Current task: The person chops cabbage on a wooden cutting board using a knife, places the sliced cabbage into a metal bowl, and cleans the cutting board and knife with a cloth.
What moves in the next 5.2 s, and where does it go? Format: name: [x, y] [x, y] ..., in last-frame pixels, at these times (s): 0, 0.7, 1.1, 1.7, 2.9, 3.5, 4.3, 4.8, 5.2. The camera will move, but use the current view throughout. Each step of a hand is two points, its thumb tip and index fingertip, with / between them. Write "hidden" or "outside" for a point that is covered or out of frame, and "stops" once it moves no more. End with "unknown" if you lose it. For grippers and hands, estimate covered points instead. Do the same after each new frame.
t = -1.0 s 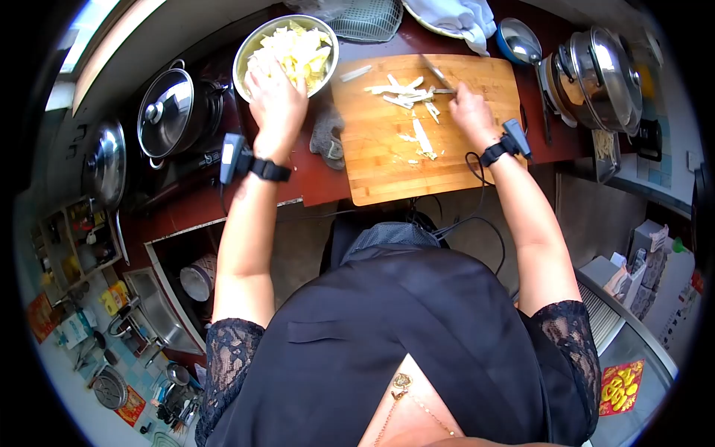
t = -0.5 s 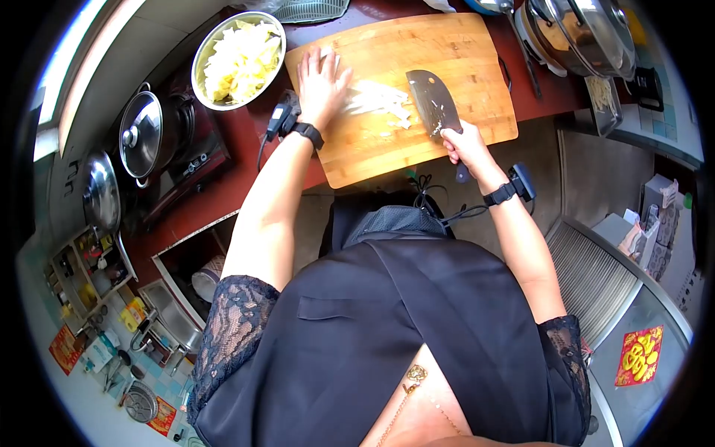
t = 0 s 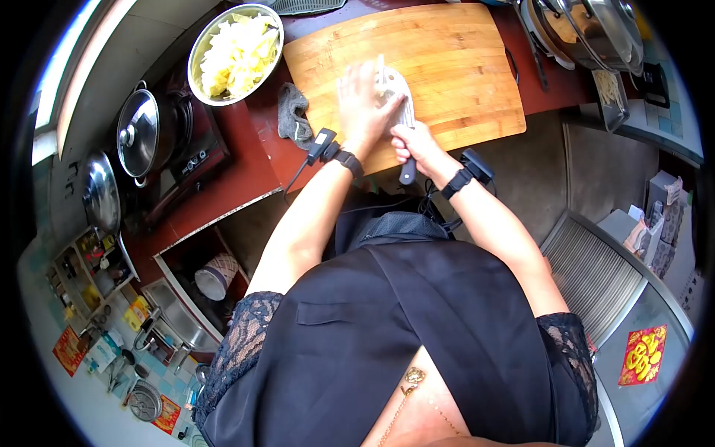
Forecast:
cleaver with dark handle: [404, 117] [274, 56] [284, 59] [432, 88] [438, 117] [314, 162] [308, 184] stops
bunch of sliced cabbage strips: [390, 87] [224, 43] hidden hidden hidden hidden hidden hidden hidden
gray and green cloth: [294, 115] [294, 115] [294, 115] hidden [434, 98] [491, 51] [454, 22] [328, 104] [438, 75]
left hand: [397, 95]/[371, 63] [212, 38]/[201, 29] [255, 87]/[273, 38] [301, 136]/[291, 113] [427, 95]/[433, 90] [326, 161]/[315, 148] [320, 188]/[314, 173] [321, 186]/[316, 173] [326, 189]/[321, 176]
right hand: [391, 128]/[396, 135] [293, 82]/[299, 73] [290, 77]/[282, 55] [440, 115]/[450, 98] [477, 101]/[456, 91] [482, 68]/[489, 45] [443, 32]/[451, 14] [348, 105]/[326, 103] [428, 75]/[451, 46]

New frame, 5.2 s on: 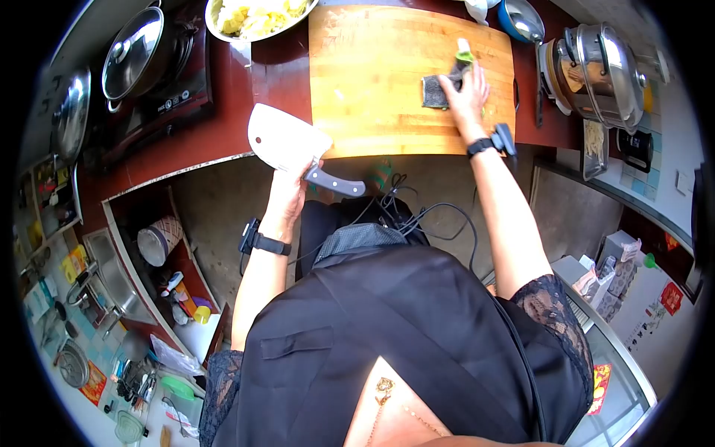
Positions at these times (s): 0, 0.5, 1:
cleaver with dark handle: [296, 146] [298, 188] [332, 203]
gray and green cloth: [447, 83] [363, 79] [349, 127]
left hand: [310, 158]/[307, 144] [312, 196]/[317, 187] [351, 202]/[357, 195]
right hand: [439, 78]/[470, 59] [365, 82]/[359, 60] [357, 131]/[335, 114]

